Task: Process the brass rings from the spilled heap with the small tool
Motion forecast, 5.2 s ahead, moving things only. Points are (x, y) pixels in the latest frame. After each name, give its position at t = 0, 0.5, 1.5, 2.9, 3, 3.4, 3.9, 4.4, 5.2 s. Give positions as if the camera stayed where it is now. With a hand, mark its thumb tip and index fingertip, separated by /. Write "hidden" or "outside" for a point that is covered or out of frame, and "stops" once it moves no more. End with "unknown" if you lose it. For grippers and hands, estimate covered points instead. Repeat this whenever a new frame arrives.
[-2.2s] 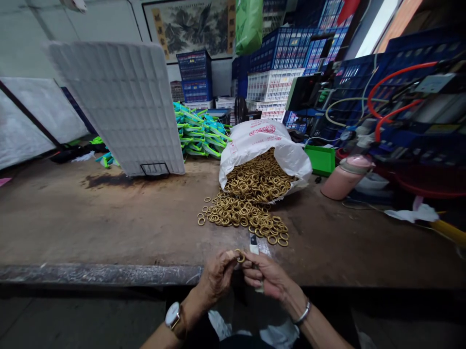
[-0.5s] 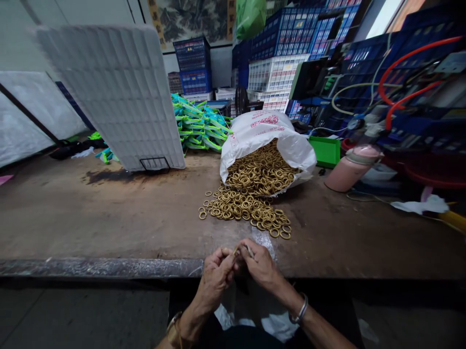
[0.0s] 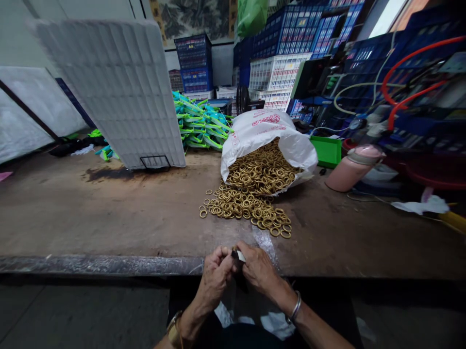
small blade tool with white handle: (240, 256) (237, 213) (258, 237) (240, 254) (239, 254) (241, 239) (241, 219) (240, 247) (243, 241)
brass ring: (234, 251) (227, 262) hidden hidden hidden hidden hidden hidden hidden
brass ring: hidden hidden (240, 239) (234, 248) (234, 248) (242, 258) (222, 269) hidden hidden
left hand: (235, 255)/(232, 264) (226, 253)/(231, 263) (231, 237)/(231, 236) (234, 248)/(234, 257) (234, 249)/(234, 258) (238, 257)/(239, 266) (224, 248)/(230, 252) (228, 242)/(227, 247) (229, 246)/(230, 256)
right hand: (246, 260)/(237, 256) (242, 216)/(237, 209) (241, 237)/(243, 241) (246, 259)/(236, 258) (247, 260)/(236, 257) (250, 244)/(243, 241) (246, 221)/(242, 218) (231, 245)/(231, 249) (234, 238)/(235, 248)

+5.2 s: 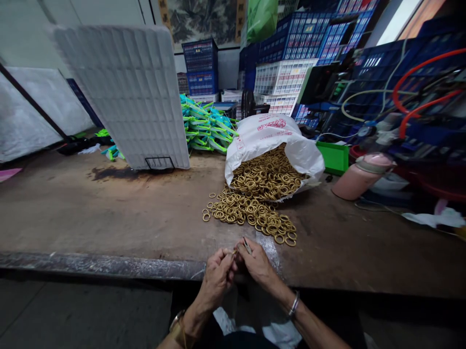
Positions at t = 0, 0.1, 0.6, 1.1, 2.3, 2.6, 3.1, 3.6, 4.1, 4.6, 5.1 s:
small blade tool with white handle: (247, 247) (246, 250) (239, 256) (243, 242) (257, 225) (256, 249) (251, 254) (249, 252) (249, 251) (243, 261) (241, 262)
brass ring: (235, 253) (235, 253) (233, 250) (245, 272) hidden hidden hidden hidden hidden hidden hidden
brass ring: hidden hidden hidden hidden hidden (241, 249) (237, 255) stops
left hand: (233, 251)/(234, 262) (233, 251)/(233, 261) (235, 252)/(232, 260) (241, 269)/(239, 280) (229, 249)/(228, 260) (235, 244)/(235, 244) (236, 251)/(233, 260) (239, 256)/(238, 270) (235, 258)/(236, 268) (235, 256)/(232, 265) (236, 260)/(232, 269)
right hand: (238, 244)/(239, 254) (240, 251)/(239, 257) (243, 262)/(234, 260) (251, 249)/(244, 245) (260, 228)/(252, 225) (245, 246)/(246, 256) (238, 250)/(241, 261) (239, 250)/(242, 259) (238, 249)/(238, 258) (248, 269)/(236, 265) (250, 273)/(237, 265)

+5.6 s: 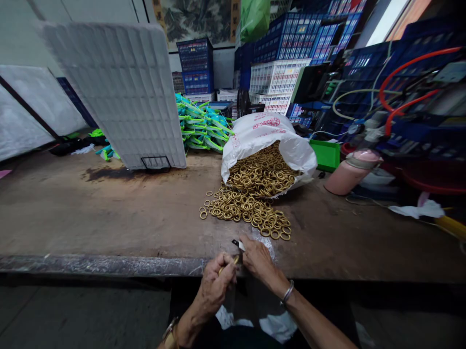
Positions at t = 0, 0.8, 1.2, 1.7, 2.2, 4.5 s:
small blade tool with white handle: (240, 245) (245, 222) (247, 249) (244, 246) (245, 245) (260, 209)
brass ring: (235, 261) (218, 271) hidden hidden hidden hidden
left hand: (235, 260)/(233, 271) (219, 251)/(221, 261) (226, 245)/(227, 244) (232, 253)/(232, 260) (231, 253)/(229, 262) (211, 215)/(216, 220)
right hand: (247, 254)/(240, 248) (252, 227)/(248, 222) (234, 248)/(237, 256) (233, 247)/(237, 256) (235, 246)/(236, 254) (267, 212)/(257, 205)

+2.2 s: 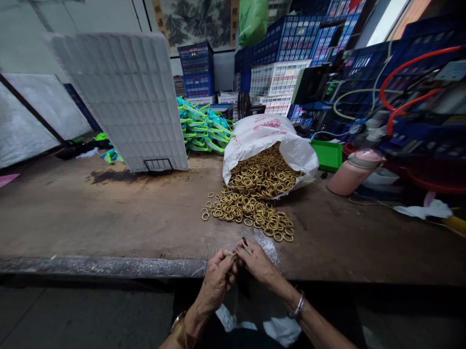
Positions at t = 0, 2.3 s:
small blade tool with white handle: (247, 246) (262, 211)
left hand: (233, 254)/(232, 263) (213, 217)/(218, 221)
right hand: (237, 247)/(238, 255) (269, 213)/(259, 206)

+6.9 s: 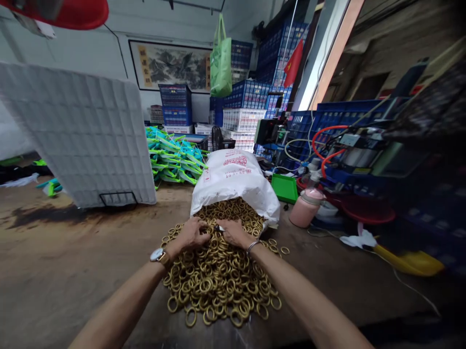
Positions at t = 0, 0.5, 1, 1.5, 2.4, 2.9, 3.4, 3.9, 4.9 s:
small blade tool with white handle: (221, 228) (241, 225) (277, 252) (278, 241) (298, 271) (249, 321) (243, 345) (238, 342) outside
brass ring: hidden hidden hidden hidden (292, 275) (236, 319) (222, 341) outside outside
right hand: (220, 232)/(216, 225) (243, 232)/(235, 224) (271, 253)/(266, 251) (269, 242)/(262, 239) (297, 274)/(297, 276) (237, 316)/(230, 313) (223, 341)/(220, 345) (223, 342)/outside outside

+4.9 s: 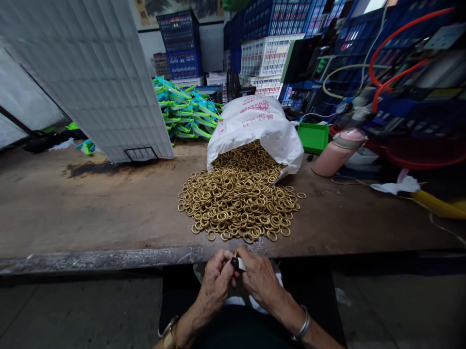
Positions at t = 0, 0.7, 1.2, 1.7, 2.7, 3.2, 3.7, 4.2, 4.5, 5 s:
small blade tool with white handle: (240, 263) (241, 251) (228, 242) (252, 235) (245, 243) (244, 250) (239, 257) (229, 244) (228, 242) (242, 246)
brass ring: (235, 255) (236, 284) (225, 279) hidden hidden hidden hidden hidden hidden hidden
brass ring: hidden hidden hidden (240, 235) (233, 249) (232, 249) (231, 255) (216, 272) (211, 274) hidden
left hand: (237, 259)/(235, 267) (239, 279)/(240, 293) (226, 268)/(230, 271) (225, 235)/(225, 234) (230, 248)/(234, 257) (228, 249)/(233, 259) (231, 261)/(231, 275) (217, 258)/(221, 266) (211, 252)/(215, 261) (225, 245)/(227, 247)
right hand: (244, 267)/(237, 264) (248, 255)/(236, 248) (240, 245)/(229, 239) (240, 230)/(240, 235) (233, 242)/(236, 250) (238, 249)/(235, 253) (242, 262)/(235, 262) (238, 247)/(228, 237) (238, 246)/(228, 239) (229, 243)/(231, 249)

